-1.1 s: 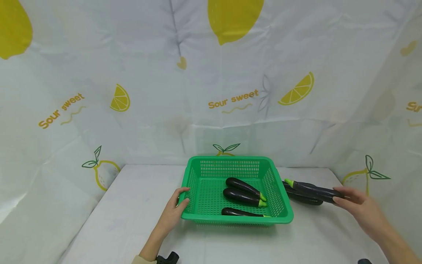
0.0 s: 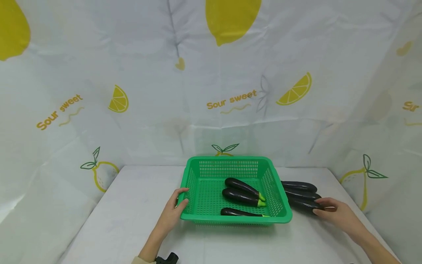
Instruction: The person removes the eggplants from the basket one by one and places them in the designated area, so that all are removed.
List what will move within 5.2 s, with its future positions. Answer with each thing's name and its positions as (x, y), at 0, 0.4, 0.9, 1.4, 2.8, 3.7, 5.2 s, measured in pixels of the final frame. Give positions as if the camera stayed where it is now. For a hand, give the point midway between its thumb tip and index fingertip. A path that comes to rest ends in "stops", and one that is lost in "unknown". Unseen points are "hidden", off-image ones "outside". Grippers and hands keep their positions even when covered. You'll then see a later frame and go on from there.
dark purple eggplant: (305, 205) (304, 206) (329, 207) stops
right hand: (320, 207) (326, 207) (319, 198) (297, 194) (286, 198) stops

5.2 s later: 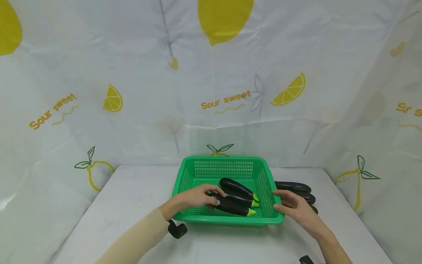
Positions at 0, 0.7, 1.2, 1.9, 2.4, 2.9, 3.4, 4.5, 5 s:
slender dark purple eggplant: (231, 207) (217, 192) (201, 182) (174, 169) (160, 169) (153, 176) (154, 188) (160, 189) (165, 182)
left hand: (227, 201) (210, 188) (193, 178) (167, 169) (153, 168) (147, 176) (151, 186) (156, 184) (153, 181)

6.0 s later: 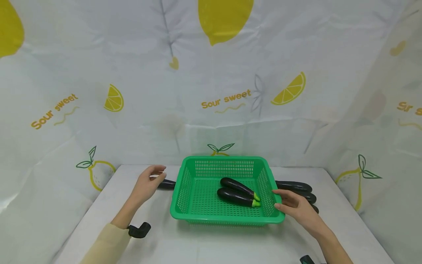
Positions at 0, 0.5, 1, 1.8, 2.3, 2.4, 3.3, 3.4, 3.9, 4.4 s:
dark purple eggplant: (239, 187) (239, 187) (239, 187) (239, 187) (239, 187) (239, 187) (239, 186) (238, 186) (237, 183) (229, 176)
left hand: (169, 171) (188, 170) (206, 165) (226, 159) (232, 167) (234, 170) (238, 182) (237, 182) (236, 177) (229, 169)

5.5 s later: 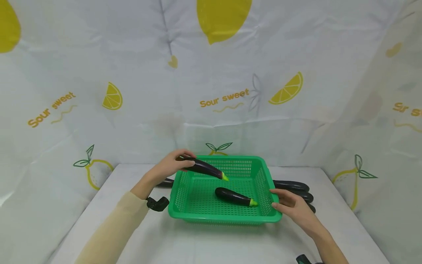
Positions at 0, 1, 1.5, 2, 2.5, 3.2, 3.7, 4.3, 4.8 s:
dark purple eggplant: (202, 167) (167, 167) (152, 170) (150, 179) (154, 186) (158, 188) stops
left hand: (200, 160) (159, 162) (144, 167) (142, 176) (151, 183) (155, 187) (154, 187) (150, 180) (162, 172)

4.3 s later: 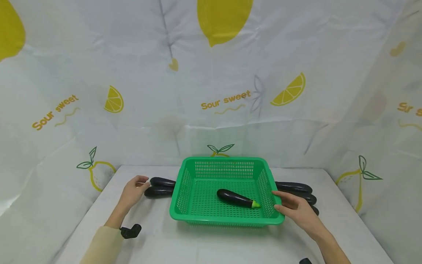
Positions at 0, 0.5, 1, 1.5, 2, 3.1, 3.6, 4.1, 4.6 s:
left hand: (152, 182) (164, 174) (182, 171) (203, 176) (220, 180) (239, 191) (243, 197) (244, 202) (242, 206)

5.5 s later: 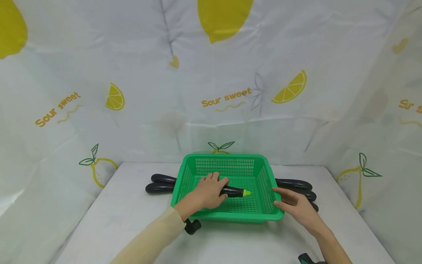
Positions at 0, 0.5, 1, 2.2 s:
plump dark purple eggplant: (229, 191) (222, 186) (204, 180) (159, 180)
left hand: (233, 192) (225, 187) (205, 182) (160, 183)

